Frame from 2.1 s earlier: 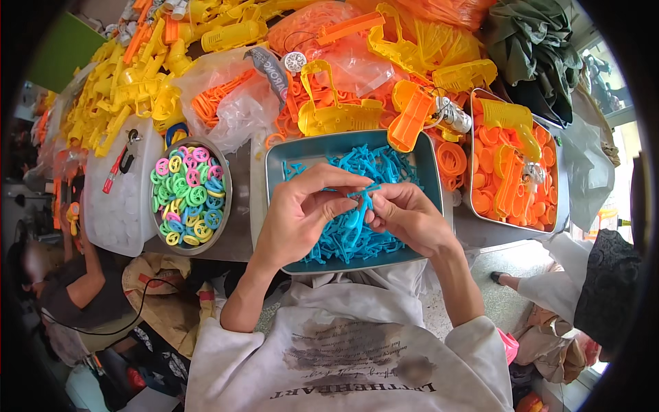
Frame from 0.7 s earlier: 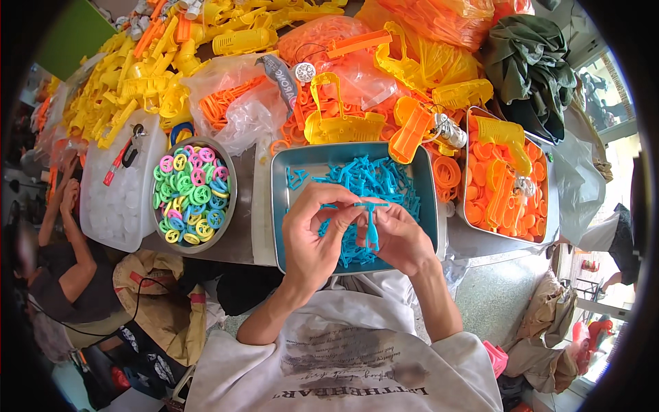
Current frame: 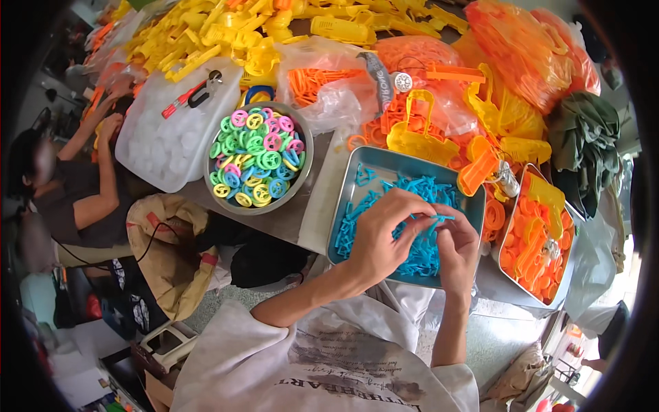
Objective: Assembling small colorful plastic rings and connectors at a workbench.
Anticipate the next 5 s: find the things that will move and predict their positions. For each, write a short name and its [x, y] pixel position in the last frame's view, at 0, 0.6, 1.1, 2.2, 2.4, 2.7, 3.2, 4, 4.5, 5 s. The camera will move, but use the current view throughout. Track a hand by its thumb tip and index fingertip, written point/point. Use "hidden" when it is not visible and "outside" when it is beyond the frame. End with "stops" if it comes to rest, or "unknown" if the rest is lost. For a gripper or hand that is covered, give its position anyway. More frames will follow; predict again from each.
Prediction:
blue plastic connector: [437, 222] [440, 198] [430, 198] [444, 197] [444, 197] [443, 196] [443, 199] [421, 198] [422, 206] [433, 203]
green plastic wheel ring: hidden hidden [251, 141] [414, 198] [416, 200] [416, 201] [415, 202] [407, 198] [403, 204] [412, 208]
left hand: [422, 220]/[427, 208] [269, 166]/[269, 156] [249, 141]/[245, 137] [405, 200]/[411, 191] [406, 202]/[413, 194] [406, 205]/[413, 197] [406, 208]/[413, 197] [400, 201]/[405, 192] [390, 196]/[394, 196] [394, 207]/[409, 196]
right hand: [439, 226]/[436, 206] [437, 199]/[422, 188] [428, 199]/[419, 194] [437, 193]/[432, 193] [438, 194]/[432, 194] [435, 195]/[428, 194] [434, 195]/[425, 199] [427, 195]/[416, 194] [416, 200]/[411, 211] [428, 202]/[417, 196]

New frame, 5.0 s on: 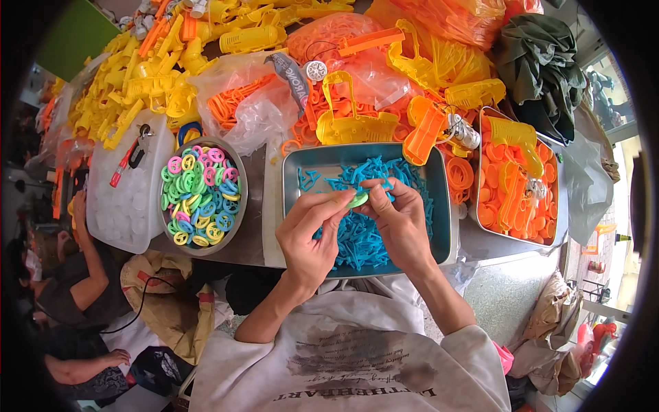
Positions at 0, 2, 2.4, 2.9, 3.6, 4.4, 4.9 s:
left hand: [340, 204]/[348, 189] [343, 207]/[345, 199] [340, 202]/[343, 192] [343, 201]/[347, 192] [348, 201]/[350, 186] [357, 201]/[355, 187] [362, 204]/[363, 181]
right hand: [374, 188]/[361, 185] [369, 197]/[364, 191] [373, 199]/[365, 193] [375, 201]/[370, 193] [360, 213]/[357, 185] [376, 198]/[377, 181] [373, 198]/[375, 184]

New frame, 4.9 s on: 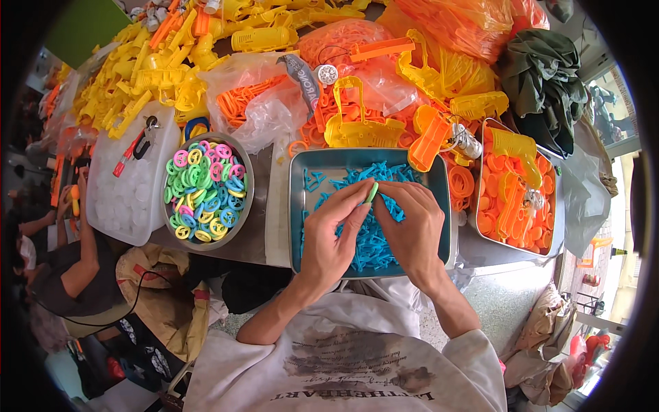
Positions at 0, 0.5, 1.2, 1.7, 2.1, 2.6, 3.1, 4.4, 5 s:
green plastic wheel ring: [371, 193] [361, 183] [360, 189] [353, 200] [354, 198] [346, 196] [345, 202] [339, 201] [339, 195]
left hand: [367, 206]/[369, 184] [360, 201]/[361, 168] [353, 206]/[361, 170] [350, 208]/[351, 179] [349, 206]/[356, 172] [340, 206]/[350, 175] [336, 204]/[351, 181] [323, 209]/[347, 184] [320, 199]/[341, 178]
right hand: [377, 201]/[380, 188] [372, 203]/[373, 191] [369, 205]/[368, 190] [362, 211]/[360, 192] [360, 209]/[358, 191] [356, 211]/[355, 194] [353, 209]/[353, 195] [348, 213]/[345, 198] [354, 211]/[346, 194]

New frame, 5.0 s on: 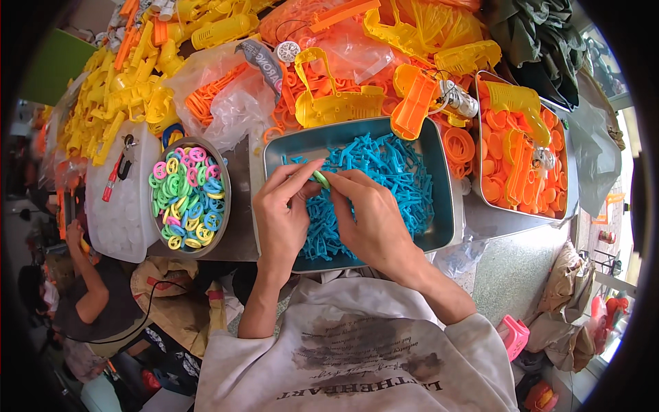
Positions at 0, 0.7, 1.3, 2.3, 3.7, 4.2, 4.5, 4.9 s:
blue plastic connector: hidden [344, 155] [354, 164] [349, 178] [348, 179] [347, 180] [349, 170] [354, 167]
green plastic wheel ring: [321, 179] [322, 174] [368, 168] hidden [351, 194] [351, 197] [353, 194] [357, 193]
green plastic wheel ring: hidden hidden hidden [312, 179] [321, 174] [322, 177] [328, 169] [332, 165]
left hand: [303, 186]/[321, 160] [327, 181]/[323, 160] [190, 189]/[184, 180] [311, 176]/[312, 173] [318, 176]/[318, 176] [319, 177]/[321, 175] [320, 169]/[326, 155] [323, 173]/[323, 155]
right hand: [340, 194]/[328, 177] [345, 174]/[351, 148] [355, 176]/[353, 163] [353, 186]/[352, 174] [349, 187]/[348, 176] [348, 189]/[347, 178] [349, 182]/[348, 171] [353, 179]/[352, 171]

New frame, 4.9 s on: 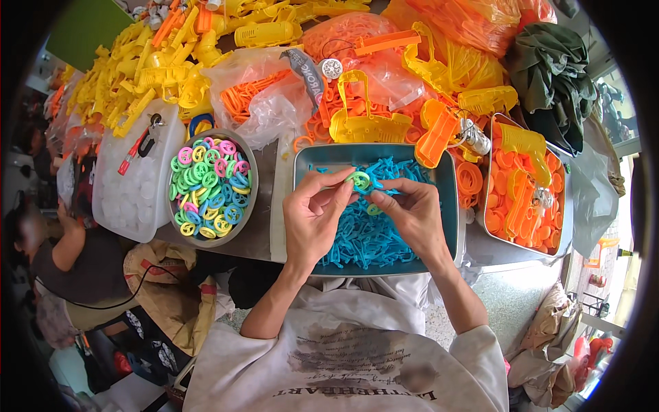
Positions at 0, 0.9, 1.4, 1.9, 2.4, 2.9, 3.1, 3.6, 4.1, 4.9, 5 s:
blue plastic connector: [375, 185] [372, 190] [369, 194] [368, 194] [368, 187] hidden hidden hidden [353, 210] hidden hidden
green plastic wheel ring: [374, 209] [372, 214] [369, 215] [361, 212] hidden hidden hidden hidden [351, 218] hidden hidden
green plastic wheel ring: [358, 180] [358, 188] [350, 195] [351, 199] [358, 194] [350, 194] [347, 195] [344, 197] [353, 196] stops
left hand: [350, 186]/[351, 170] [349, 197]/[348, 186] [346, 207]/[340, 198] [347, 207]/[344, 192] [356, 205]/[354, 194] [349, 202]/[350, 194] [344, 202]/[343, 196] [345, 201]/[341, 188] [344, 204]/[341, 195] [355, 213]/[348, 194] [355, 213]/[348, 193]
right hand: [373, 196]/[371, 188] [373, 196]/[368, 190] [369, 197]/[364, 193] [364, 206]/[368, 188] [373, 204]/[373, 195] [368, 204]/[365, 197] [366, 205]/[361, 198] [366, 205]/[364, 193] [366, 209]/[359, 193] [370, 213]/[364, 194] [370, 212]/[365, 194]

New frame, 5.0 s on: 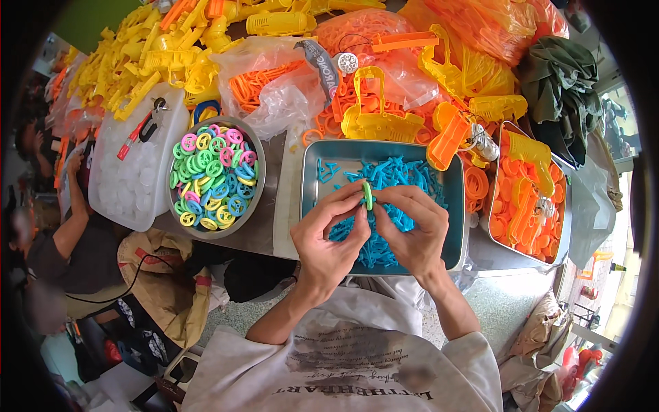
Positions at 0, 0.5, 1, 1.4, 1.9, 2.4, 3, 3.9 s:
blue plastic connector: hidden hidden hidden [365, 196] [363, 192] [378, 191] [379, 183] [381, 182]
green plastic wheel ring: [368, 196] [373, 195] [373, 197] [371, 195] [368, 191] [385, 189] stops
left hand: [364, 211]/[360, 190] [364, 209]/[363, 188] [360, 211]/[362, 192] [360, 210]/[362, 192] [362, 204]/[359, 188] [367, 202]/[370, 186] [374, 194]/[376, 178] [374, 194]/[375, 178]
right hand: [380, 211]/[377, 192] [380, 211]/[379, 194] [378, 213]/[376, 194] [376, 208]/[373, 194] [379, 198]/[380, 187] [394, 192]/[388, 184] stops

